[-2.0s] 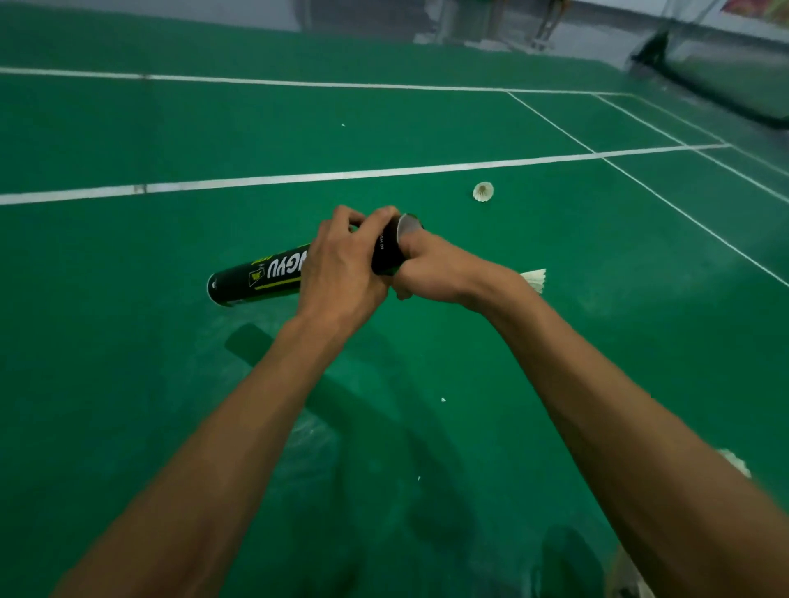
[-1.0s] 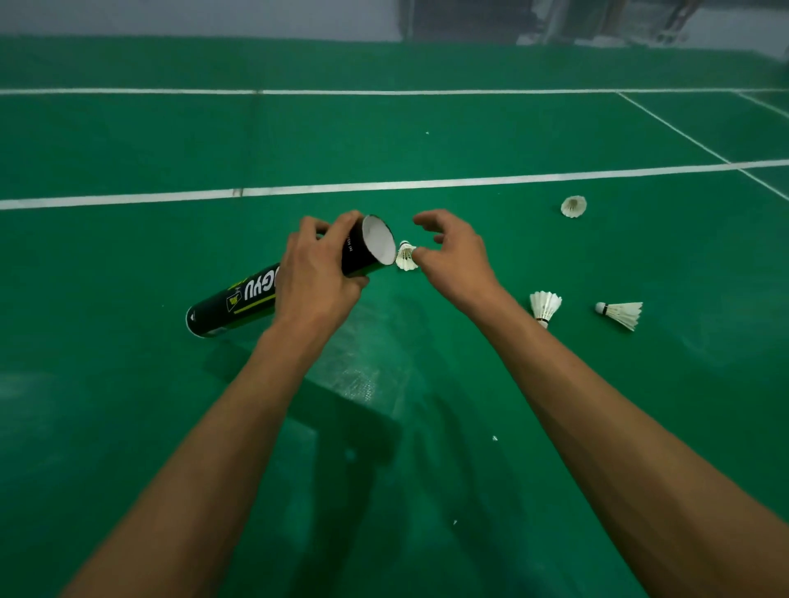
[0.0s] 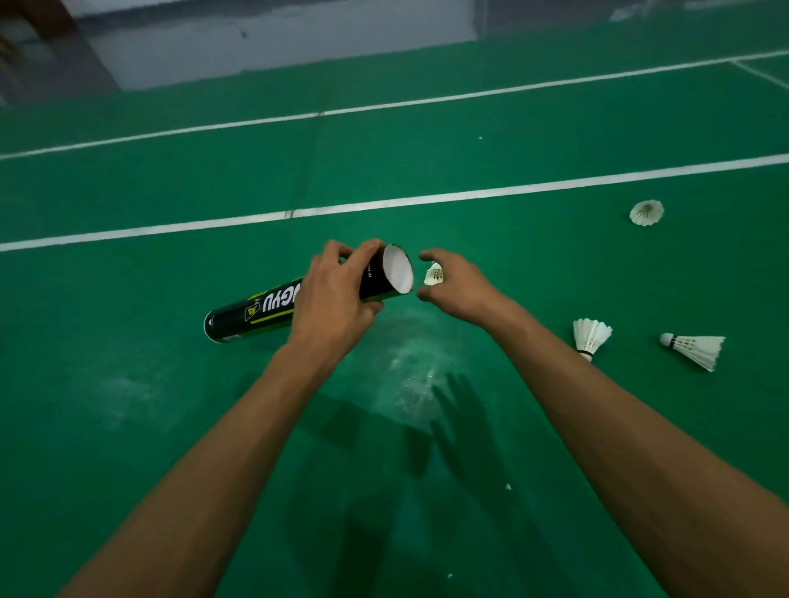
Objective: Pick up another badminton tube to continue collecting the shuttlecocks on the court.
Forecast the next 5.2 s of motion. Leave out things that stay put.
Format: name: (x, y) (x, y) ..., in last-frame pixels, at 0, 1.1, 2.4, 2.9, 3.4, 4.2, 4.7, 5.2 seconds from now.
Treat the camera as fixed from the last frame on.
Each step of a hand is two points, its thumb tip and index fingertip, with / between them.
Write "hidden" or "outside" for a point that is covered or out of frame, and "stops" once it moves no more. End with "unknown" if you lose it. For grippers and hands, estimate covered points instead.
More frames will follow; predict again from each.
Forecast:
black shuttlecock tube: (306, 297) (491, 271) (567, 226) (565, 222) (560, 225) (606, 214) (588, 216) (575, 213)
white feather shuttlecock: (589, 339) (589, 338) (703, 207) (706, 203) (700, 205) hidden hidden hidden
left hand: (379, 307)/(374, 243) (559, 292)/(580, 240) (648, 249)/(677, 190) (646, 244)/(673, 183) (637, 247)/(667, 190) (683, 240)/(727, 178) (663, 245)/(697, 184) (649, 248)/(687, 189)
right hand: (425, 293)/(424, 254) (587, 346)/(604, 312) (700, 209)/(673, 226) (757, 182)/(701, 232) (714, 196)/(676, 227) (724, 171)/(686, 209) (731, 176)/(697, 230) (682, 191)/(659, 228)

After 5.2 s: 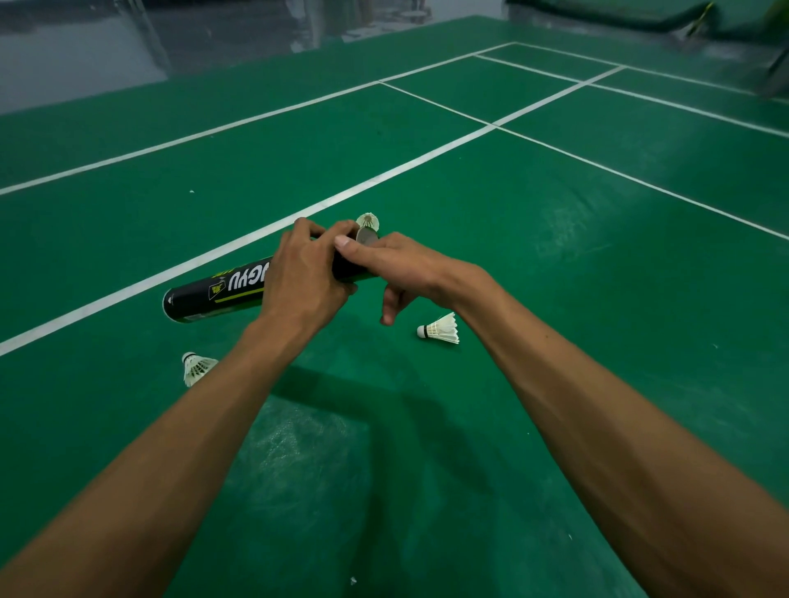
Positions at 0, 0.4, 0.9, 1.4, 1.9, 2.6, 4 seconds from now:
black shuttlecock tube: (268, 280) (276, 288) (284, 288) (285, 304) (293, 304) (265, 287) (277, 262)
white feather shuttlecock: (440, 329) (440, 329) (440, 329) (436, 328) (417, 257) (369, 208) (365, 210)
left hand: (350, 286)/(350, 225) (357, 294)/(355, 233) (360, 292)/(358, 234) (351, 305)/(348, 251) (356, 306)/(354, 252) (339, 276)/(324, 215) (355, 257)/(340, 187)
right hand: (335, 239)/(346, 268) (336, 250)/(347, 271) (343, 251)/(347, 269) (439, 319)/(439, 318) (430, 266)/(422, 261) (396, 212)/(385, 224) (378, 216)/(371, 229)

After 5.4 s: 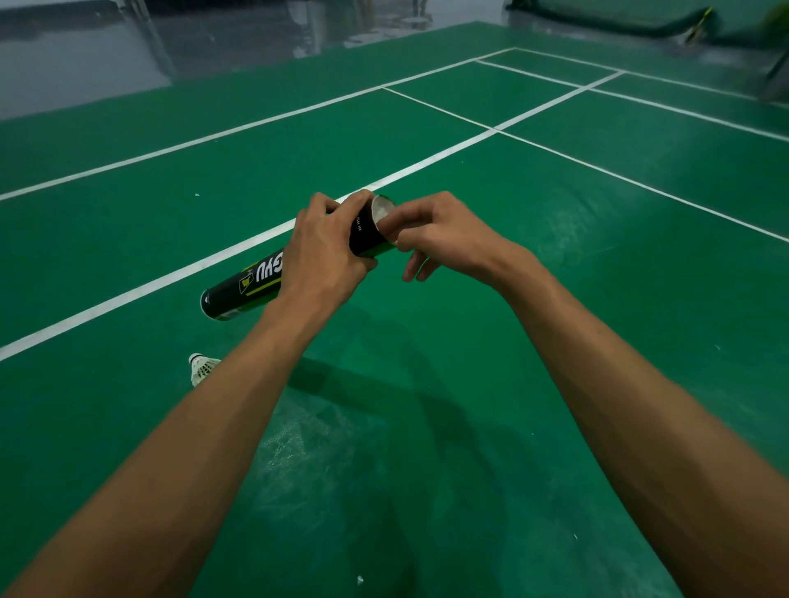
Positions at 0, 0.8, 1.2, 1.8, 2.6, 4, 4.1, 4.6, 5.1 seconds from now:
black shuttlecock tube: (293, 266) (298, 277) (303, 275) (382, 22) hidden hidden hidden hidden outside
left hand: (373, 262)/(364, 194) (372, 264)/(369, 208) (379, 261)/(370, 202) outside unknown
right hand: (405, 246)/(378, 240) (386, 278)/(359, 268) (395, 261)/(359, 249) outside unknown

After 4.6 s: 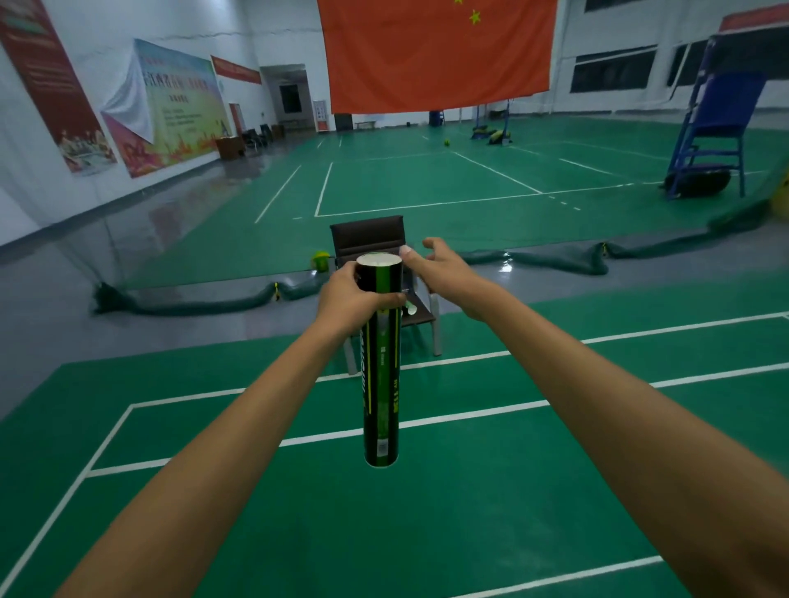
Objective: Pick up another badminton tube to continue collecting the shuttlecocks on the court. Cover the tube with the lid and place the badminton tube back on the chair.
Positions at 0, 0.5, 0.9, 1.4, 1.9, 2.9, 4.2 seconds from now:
black shuttlecock tube: (381, 365) (342, 266) (325, 236) (324, 229) (340, 233) (343, 273) (358, 309)
white round tube lid: (411, 309) (411, 309) (411, 309) (411, 309) (411, 309) (411, 309) (363, 310)
left hand: (405, 297)/(378, 267) (361, 226)/(340, 210) (336, 207)/(324, 197) (336, 208)/(327, 200) (351, 217)/(343, 212) (350, 263)/(342, 266) (363, 302)/(356, 307)
right hand: (398, 248)/(424, 240) (357, 207)/(372, 208) (333, 192)/(347, 193) (332, 195)/(344, 196) (350, 206)/(360, 206) (350, 262)/(351, 263) (366, 312)/(363, 310)

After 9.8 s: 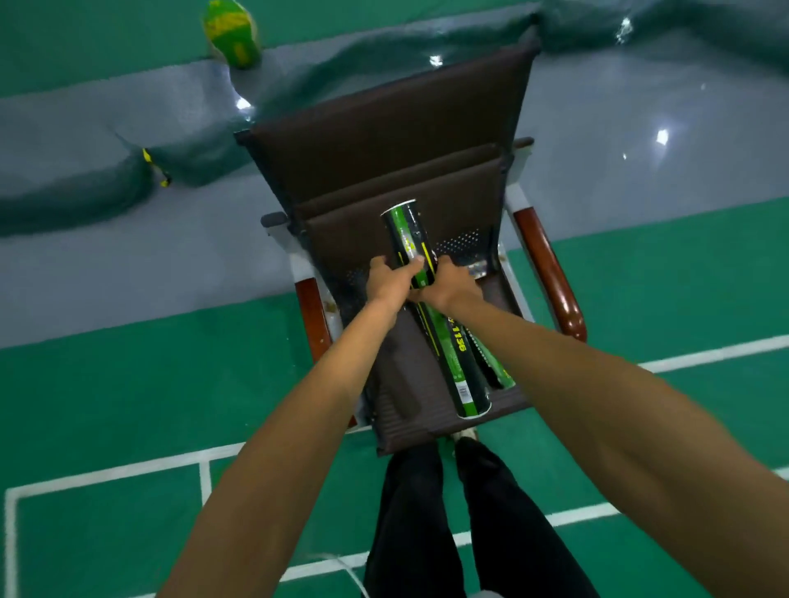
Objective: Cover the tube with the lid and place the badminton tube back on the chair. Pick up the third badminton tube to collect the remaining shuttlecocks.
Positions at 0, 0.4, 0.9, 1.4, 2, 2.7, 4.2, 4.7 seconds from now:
black shuttlecock tube: (436, 311) (434, 351) (418, 350) (423, 348) (423, 352) (423, 352) hidden hidden
white round tube lid: (398, 207) (393, 276) (395, 287) (398, 287) (399, 289) hidden hidden hidden
green shuttlecock tube: (485, 349) (485, 349) (485, 349) (466, 314) (462, 310) (548, 252) hidden hidden
left hand: (424, 251)/(394, 261) (425, 315)/(403, 320) (410, 325)/(402, 333) (420, 325)/(413, 330) (447, 307)/(431, 306) (566, 263)/(555, 212) unknown
right hand: (404, 296)/(437, 274) (418, 331)/(430, 322) (413, 332)/(424, 326) (456, 325)/(467, 296) (459, 329)/(475, 298) (530, 266)/(556, 241) unknown

